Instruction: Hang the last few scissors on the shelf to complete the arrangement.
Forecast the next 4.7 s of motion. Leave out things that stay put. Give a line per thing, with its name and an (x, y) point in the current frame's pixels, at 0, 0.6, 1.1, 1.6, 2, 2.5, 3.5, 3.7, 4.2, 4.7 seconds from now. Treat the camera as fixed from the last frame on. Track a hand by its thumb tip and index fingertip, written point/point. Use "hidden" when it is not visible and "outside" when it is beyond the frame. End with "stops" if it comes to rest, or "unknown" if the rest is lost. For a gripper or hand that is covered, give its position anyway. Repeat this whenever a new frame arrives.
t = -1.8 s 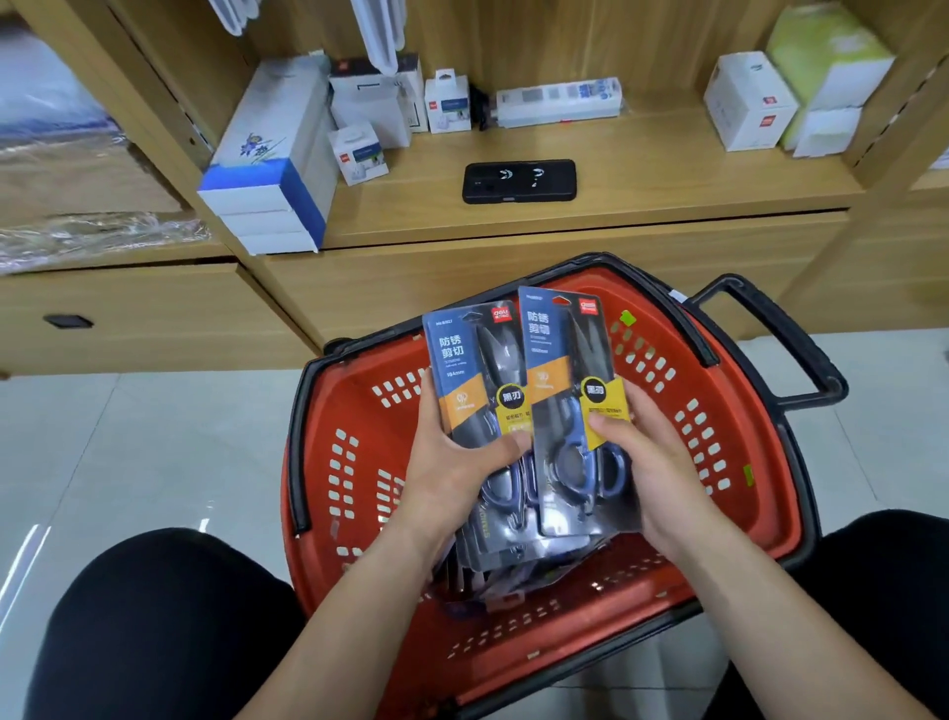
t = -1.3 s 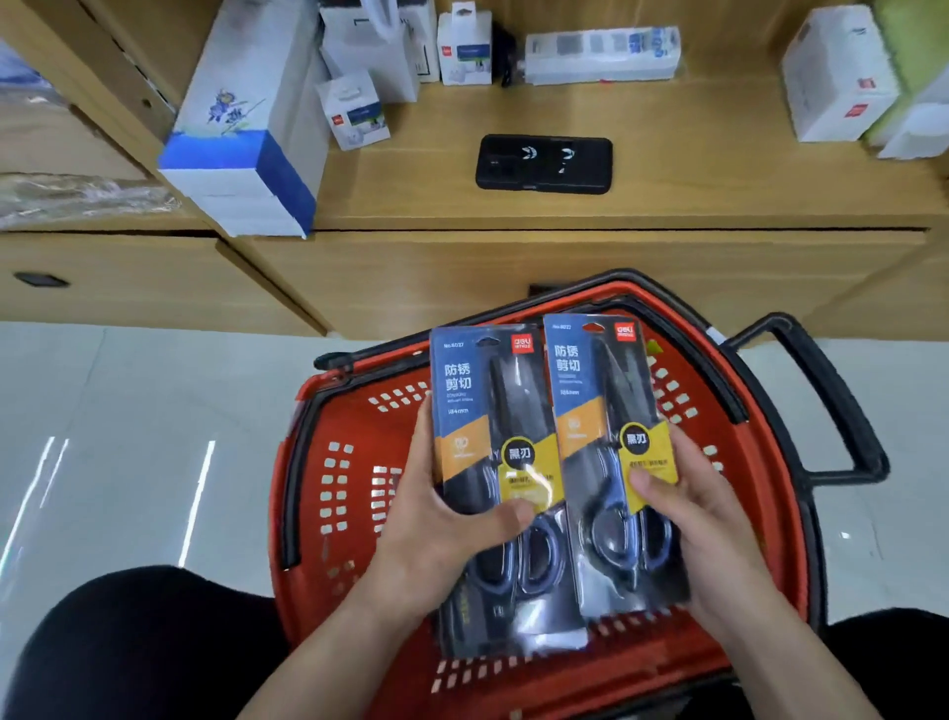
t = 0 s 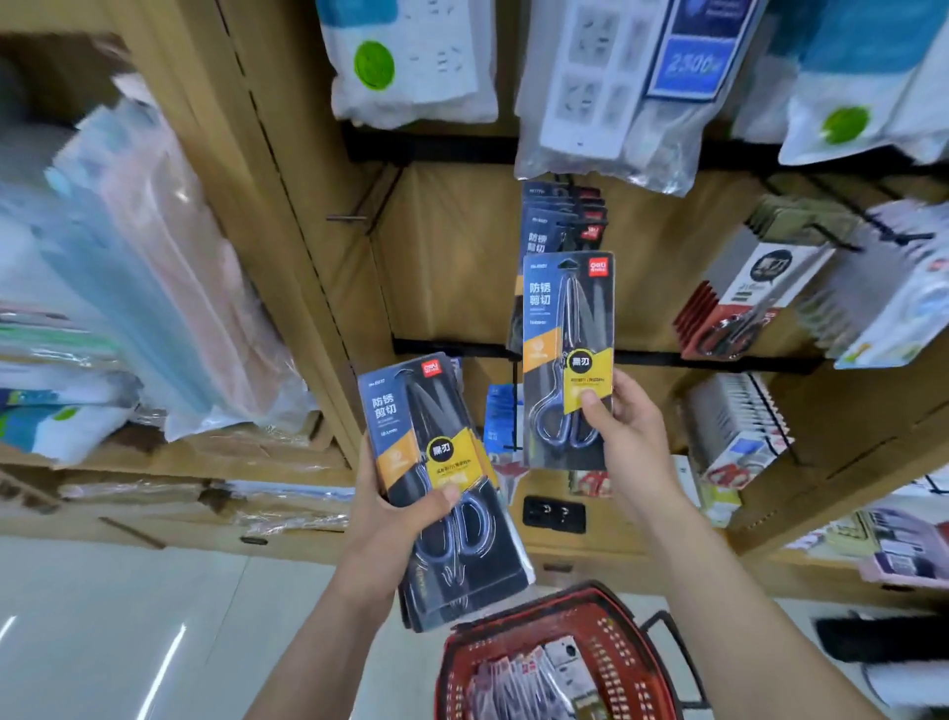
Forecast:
dark blue and yellow scissors pack: (568, 361) (585, 333) (571, 295) (581, 290) (581, 290) (581, 290) hidden hidden hidden hidden
dark blue and yellow scissors pack: (442, 487) (507, 442) (493, 448) (516, 444) (560, 419) (555, 423) (579, 314) (572, 297) (575, 277) (575, 277)
dark blue and yellow scissors pack: hidden hidden hidden hidden (483, 452) (484, 456) (469, 453) (480, 456) (497, 430) (554, 411)
left hand: (463, 495)/(412, 424) (511, 456)/(454, 393) (500, 458)/(439, 393) (519, 436)/(447, 378) (502, 444)/(438, 389) (501, 457)/(459, 396) (478, 449)/(436, 392) (484, 448)/(443, 394) (497, 414)/(451, 372) (489, 440)/(454, 388)
right hand: (583, 395)/(580, 370) (598, 370)/(594, 345) (578, 319)/(592, 305) (531, 461)/(522, 425) (560, 452)/(543, 443) (563, 457)/(543, 450) (590, 352)/(592, 356) (574, 338)/(591, 334) (528, 441)/(527, 412) (570, 444)/(559, 450)

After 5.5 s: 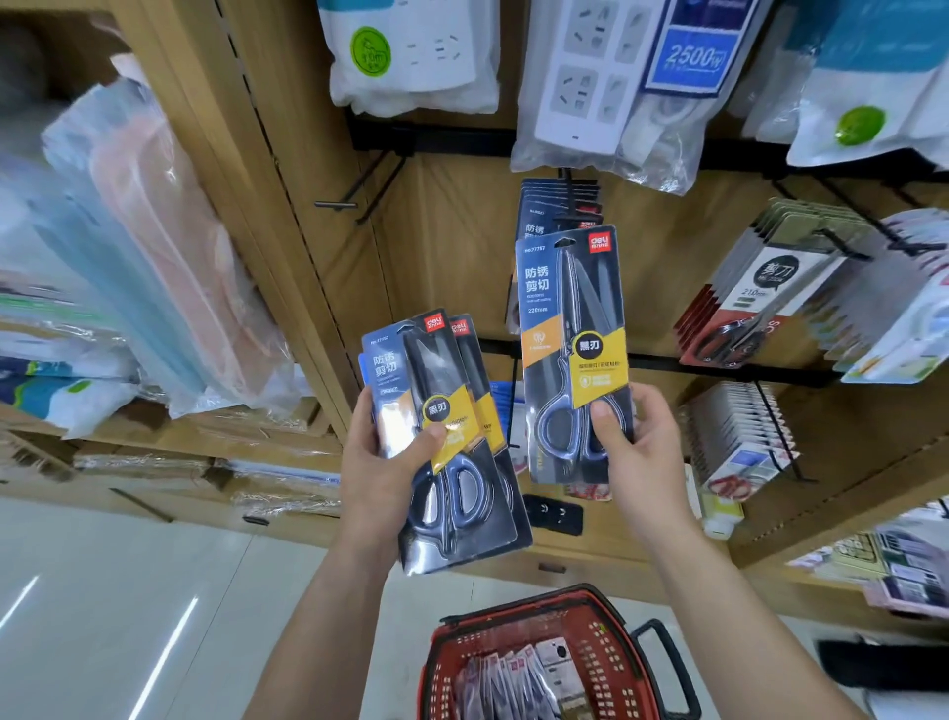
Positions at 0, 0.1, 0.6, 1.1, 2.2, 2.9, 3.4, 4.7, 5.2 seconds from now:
dark blue and yellow scissors pack: (574, 353) (572, 347) (557, 281) (557, 281) (557, 281) (557, 281) hidden hidden hidden
dark blue and yellow scissors pack: (437, 441) (437, 439) (450, 439) (507, 416) (574, 376) (580, 354) (564, 318) (564, 241) (564, 241)
dark blue and yellow scissors pack: hidden hidden hidden (452, 416) (453, 436) (472, 433) (477, 445) (545, 397) (579, 376)
dark blue and yellow scissors pack: hidden hidden hidden hidden (380, 385) (391, 383) (398, 382) (452, 434) (443, 430)
left hand: (445, 427)/(407, 384) (447, 426)/(409, 382) (460, 435)/(421, 384) (465, 410)/(405, 379) (437, 425)/(395, 381) (448, 426)/(407, 383) (455, 429)/(406, 380) (459, 420)/(415, 371) (438, 415)/(397, 370)
right hand: (594, 402)/(600, 392) (590, 395)/(597, 385) (545, 391)/(553, 381) (530, 435)/(518, 427) (593, 422)/(595, 403) (592, 408)/(597, 394) (570, 358)/(581, 355) (539, 443)/(547, 420) (582, 449)/(591, 417)

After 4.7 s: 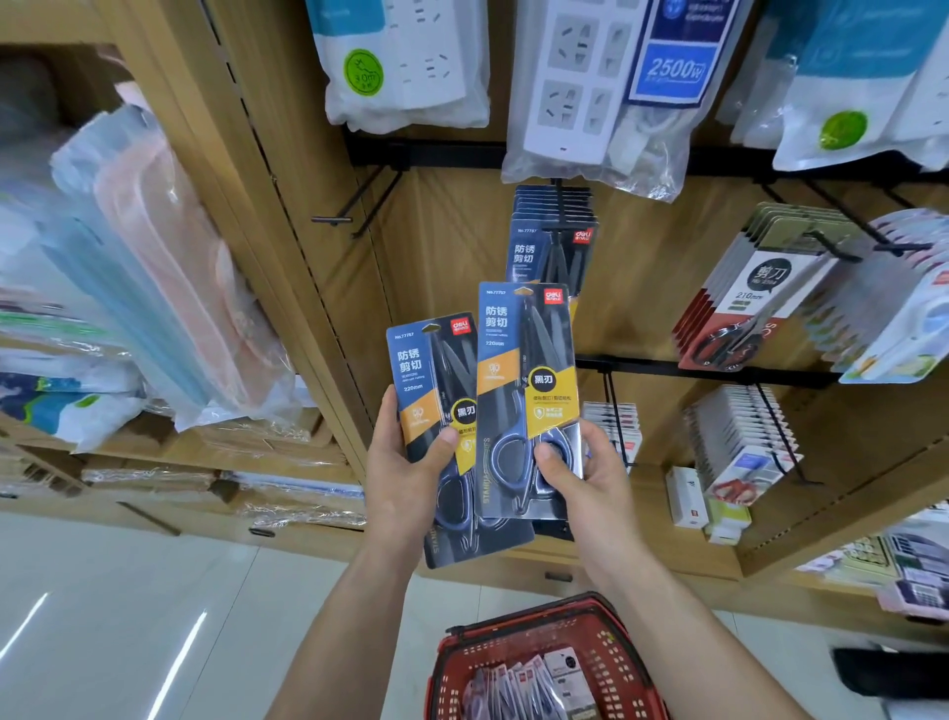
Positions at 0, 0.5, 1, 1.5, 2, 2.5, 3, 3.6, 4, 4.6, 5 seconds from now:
dark blue and yellow scissors pack: (529, 401) (564, 380) (561, 338) (561, 282) (561, 282) hidden hidden hidden hidden hidden hidden
dark blue and yellow scissors pack: (448, 441) (440, 437) (456, 437) (471, 441) (528, 407) (562, 364) (555, 327) (547, 302) stops
light blue and white scissors pack: hidden hidden hidden hidden (448, 442) (444, 441) (451, 446) (463, 452) (517, 453) (663, 449) (675, 518)
left hand: (455, 426)/(412, 380) (435, 422)/(394, 379) (452, 424)/(412, 379) (466, 426)/(424, 378) (451, 431)/(398, 376) (439, 431)/(385, 376) (446, 434)/(393, 377) (460, 442)/(413, 386) (514, 449)/(488, 398) (613, 457)/(609, 429) (640, 512)/(645, 489)
right hand: (534, 448)/(543, 425) (578, 454)/(586, 422) (567, 393)/(582, 371) (510, 438)/(516, 412) (546, 458)/(556, 423) (578, 418)/(594, 386) (562, 378)/(565, 374) (562, 406)/(576, 391) (521, 490)/(534, 445) (669, 481)/(688, 447) (684, 542)/(695, 510)

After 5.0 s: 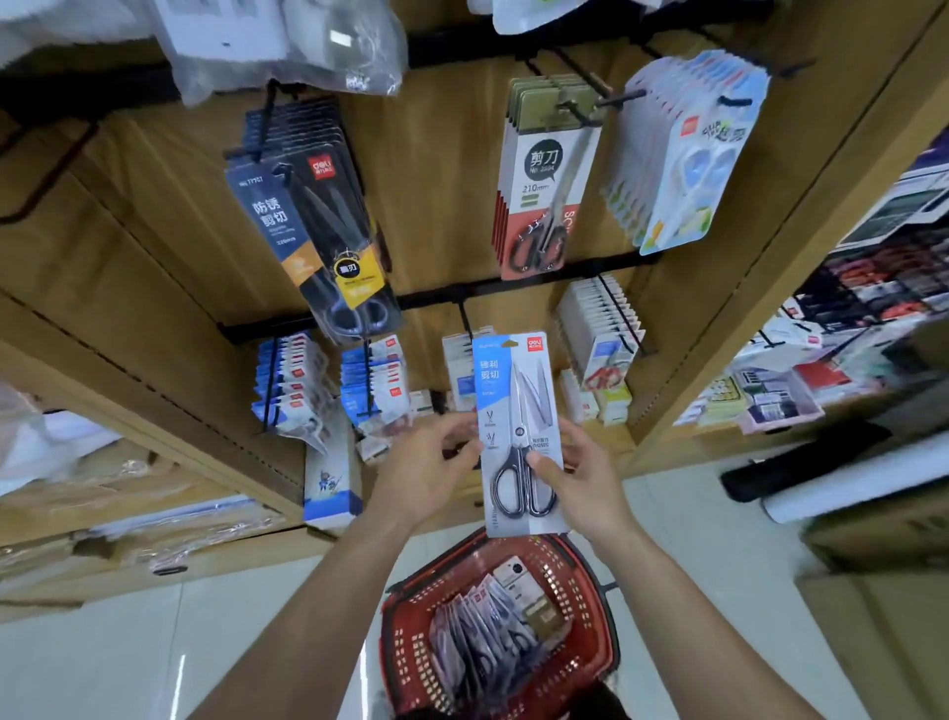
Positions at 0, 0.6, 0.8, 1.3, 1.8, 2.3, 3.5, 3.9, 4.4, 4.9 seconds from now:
light blue and white scissors pack: (520, 434) (529, 469) (524, 463) (498, 502) (398, 498) (145, 403) (198, 417) hidden hidden hidden
left hand: (480, 441)/(484, 416) (494, 474)/(505, 462) (496, 473)/(502, 468) (478, 503)/(477, 491) (376, 509)/(357, 475) (159, 453)/(103, 415) (392, 561)/(379, 528) (467, 605)/(456, 576) (487, 597)/(474, 578) (493, 608)/(483, 593)
right hand: (527, 454)/(534, 420) (535, 486)/(535, 463) (529, 483)/(530, 461) (505, 515)/(505, 493) (420, 501)/(420, 495) (210, 377)/(191, 358) (425, 546)/(427, 515) (509, 592)/(516, 563) (511, 562)/(519, 548) (517, 604)/(528, 569)

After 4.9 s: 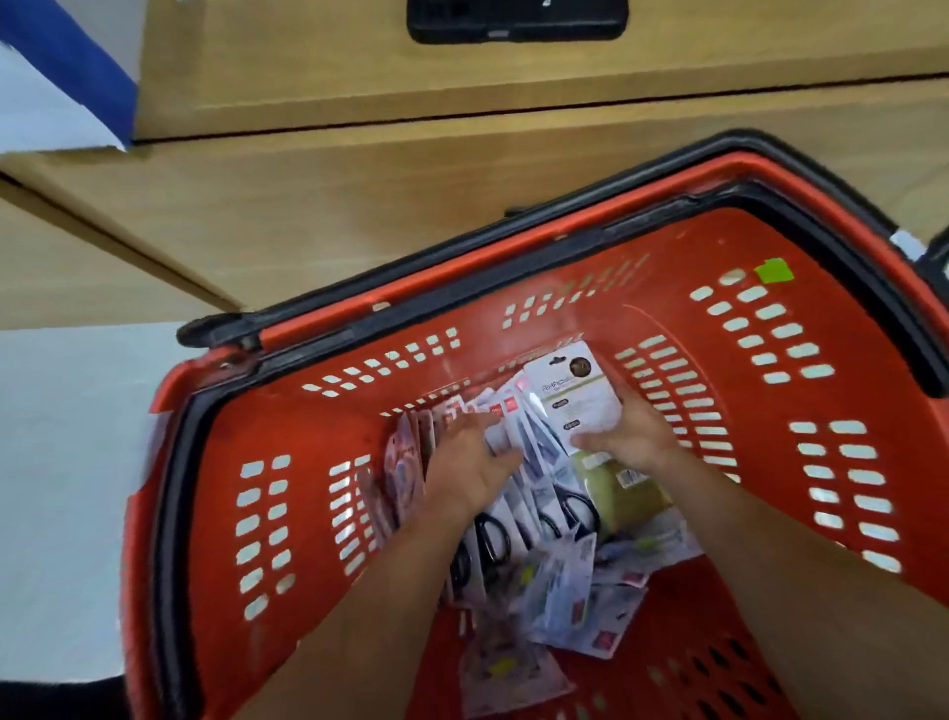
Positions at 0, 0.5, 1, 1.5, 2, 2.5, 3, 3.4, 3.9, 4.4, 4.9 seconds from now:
red, white and gold scissors pack: (596, 438) (618, 439) (688, 466) (650, 467) (567, 480) (591, 473) (615, 452) (626, 468) (631, 461) (688, 567) (769, 659)
tapered blue and white scissors pack: hidden hidden (538, 578) (506, 541) (524, 491) (498, 509) (503, 471) (523, 509) (491, 478) (557, 556) (566, 546)
left hand: (517, 449)/(496, 418) (566, 510)/(537, 484) (503, 564)/(509, 548) (485, 494)/(476, 519) (519, 446)/(536, 438) (467, 474)/(489, 426) (505, 467)/(503, 463) (535, 502)/(534, 493) (502, 470)/(498, 434) (588, 493)/(598, 427) (724, 590)/(671, 441)
right hand: (570, 448)/(598, 386) (619, 413)/(612, 402) (680, 425)/(685, 427) (645, 439)/(645, 435) (559, 467)/(553, 423) (609, 454)/(585, 433) (636, 435)/(615, 406) (643, 453)/(622, 419) (640, 445)/(619, 420) (703, 437)/(609, 411) (685, 519)/(706, 414)

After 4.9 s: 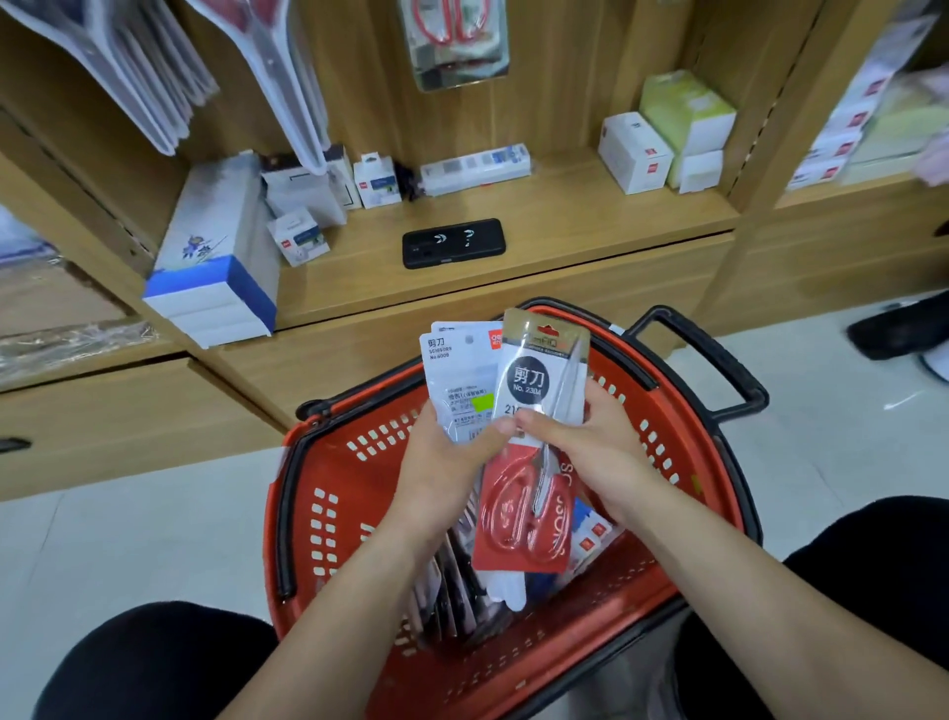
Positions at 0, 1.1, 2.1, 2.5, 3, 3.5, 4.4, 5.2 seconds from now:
red, white and gold scissors pack: (532, 441) outside hidden hidden hidden hidden hidden hidden
tapered blue and white scissors pack: (469, 423) outside hidden hidden outside outside (304, 79) (194, 130)
tapered blue and white scissors pack: hidden outside outside hidden outside outside (188, 97) (110, 140)
left hand: (513, 420)/(501, 388) outside unknown
right hand: (516, 418)/(527, 387) outside unknown

